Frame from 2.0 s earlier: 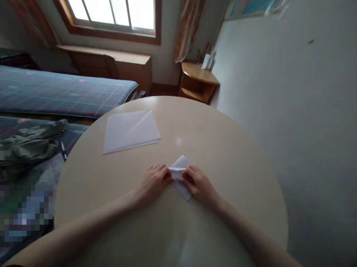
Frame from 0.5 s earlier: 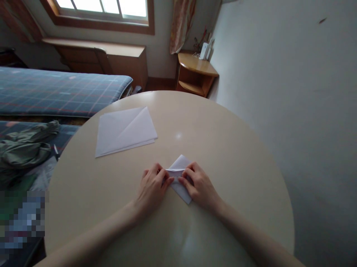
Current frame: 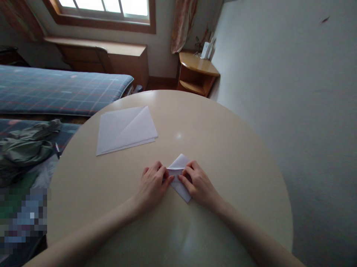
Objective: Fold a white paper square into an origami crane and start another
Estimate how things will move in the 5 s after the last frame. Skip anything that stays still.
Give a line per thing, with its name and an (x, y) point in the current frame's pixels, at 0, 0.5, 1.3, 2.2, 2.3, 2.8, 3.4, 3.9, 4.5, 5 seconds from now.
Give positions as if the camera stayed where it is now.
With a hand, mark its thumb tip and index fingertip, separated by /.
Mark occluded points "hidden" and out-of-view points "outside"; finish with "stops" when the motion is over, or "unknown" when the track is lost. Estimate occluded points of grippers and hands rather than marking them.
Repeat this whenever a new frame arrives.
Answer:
folded white origami paper: (178, 175) (177, 175) (178, 176) (182, 176) (183, 176) (182, 176) (184, 177) (185, 171) (181, 179) (179, 181)
left hand: (171, 176)/(167, 179) (171, 176)/(167, 179) (169, 176)/(164, 175) (164, 179)/(179, 171) (162, 179)/(179, 171) (169, 182)/(178, 178) (166, 176)/(171, 174) (151, 174)/(156, 162) (171, 178)/(176, 166) (168, 179)/(179, 173)
right hand: (181, 175)/(182, 179) (181, 176)/(182, 180) (181, 176)/(184, 175) (187, 177)/(190, 172) (186, 177)/(190, 171) (187, 177)/(190, 173) (191, 183)/(186, 164) (195, 173)/(191, 170) (189, 171)/(192, 182) (191, 178)/(179, 174)

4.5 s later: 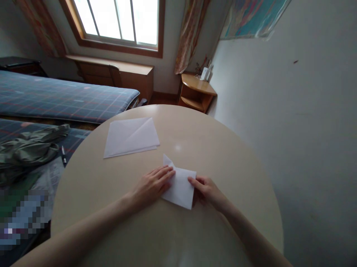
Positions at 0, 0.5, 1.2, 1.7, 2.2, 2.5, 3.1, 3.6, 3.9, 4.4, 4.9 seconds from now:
left hand: (170, 183)/(176, 173) (167, 184)/(178, 179) (168, 203)/(178, 177) (170, 209)/(179, 174) (170, 207)/(178, 176) (170, 206)/(179, 175) (171, 206)/(179, 173) (169, 189)/(177, 169) (165, 183)/(176, 171) (166, 187)/(177, 176) (168, 191)/(178, 179)
right hand: (187, 177)/(189, 189) (189, 184)/(178, 180) (188, 201)/(179, 178) (187, 202)/(180, 176) (187, 202)/(181, 176) (187, 200)/(180, 174) (186, 198)/(180, 171) (189, 181)/(180, 172) (191, 186)/(181, 174) (191, 194)/(184, 182) (192, 199)/(184, 186)

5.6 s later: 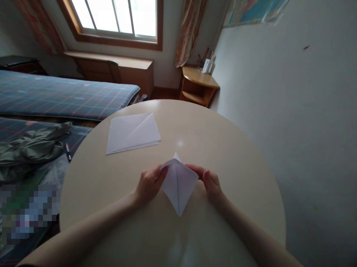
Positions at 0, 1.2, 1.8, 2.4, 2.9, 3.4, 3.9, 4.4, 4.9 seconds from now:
folded white origami paper: (178, 183) (177, 185) (182, 184) (182, 185) (179, 185) (178, 185) (178, 179) (178, 178) (184, 176)
left hand: (166, 169)/(170, 169) (170, 176)/(176, 176) (165, 170)/(177, 165) (175, 179)/(177, 169) (177, 172)/(175, 168) (174, 171)/(177, 171) (179, 185)/(171, 160) (173, 180)/(171, 174) (170, 183)/(175, 175)
right hand: (205, 170)/(185, 167) (178, 180)/(177, 169) (185, 172)/(182, 169) (183, 174)/(180, 173) (182, 178)/(177, 170) (183, 176)/(179, 169) (186, 178)/(179, 173) (184, 180)/(190, 190) (189, 183)/(191, 193)

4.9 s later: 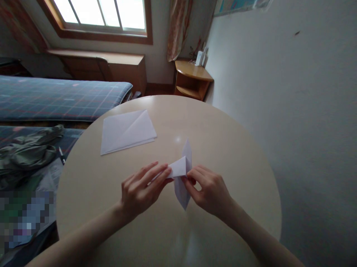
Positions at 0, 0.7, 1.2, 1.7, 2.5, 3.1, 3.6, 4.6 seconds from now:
folded white origami paper: (181, 171) (175, 169) (176, 172) (176, 173) (175, 172) (176, 167) (183, 170) (176, 180)
left hand: (168, 179)/(171, 171) (171, 180)/(172, 171) (172, 183)/(176, 175) (172, 184)/(178, 175) (171, 178)/(173, 173) (170, 177)/(174, 170) (162, 189)/(169, 157) (172, 174)/(174, 162)
right hand: (186, 177)/(189, 187) (182, 174)/(177, 172) (182, 176)/(175, 175) (182, 177)/(174, 176) (180, 178)/(175, 178) (182, 177)/(177, 170) (187, 165)/(183, 165) (180, 176)/(176, 166)

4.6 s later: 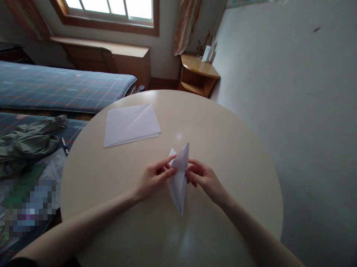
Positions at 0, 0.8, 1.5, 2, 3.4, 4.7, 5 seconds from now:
folded white origami paper: (179, 177) (182, 176) (177, 168) (176, 169) (176, 174) stops
left hand: (176, 170)/(177, 158) (170, 166)/(177, 164) (171, 169)/(174, 161) (175, 180)/(175, 163) (168, 171)/(172, 170) (177, 186)/(179, 171) (182, 191)/(179, 170)
right hand: (184, 172)/(180, 162) (191, 169)/(186, 165) (184, 168)/(179, 160) (182, 183)/(178, 165) (185, 180)/(179, 172) (184, 179)/(178, 164) (184, 176)/(178, 165)

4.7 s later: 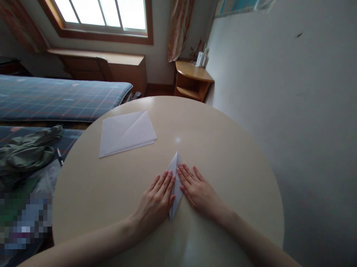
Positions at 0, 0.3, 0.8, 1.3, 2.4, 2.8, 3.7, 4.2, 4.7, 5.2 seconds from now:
folded white origami paper: (176, 184) (175, 182) (174, 176) (175, 174) (175, 172) stops
left hand: (174, 194)/(176, 178) (180, 199)/(176, 177) (167, 185)/(173, 170) (165, 184)/(173, 178) (172, 185)/(174, 185) (168, 182)/(171, 183) (171, 181)/(174, 182) (175, 182)/(175, 180) (175, 176)/(171, 178) (173, 175)/(171, 178)
right hand: (182, 186)/(175, 171) (181, 183)/(175, 172) (184, 179)/(174, 166) (180, 184)/(177, 170) (183, 188)/(177, 185) (182, 185)/(176, 183) (181, 180)/(179, 176) (183, 177)/(181, 180) (180, 176)/(182, 177) (181, 171)/(182, 175)

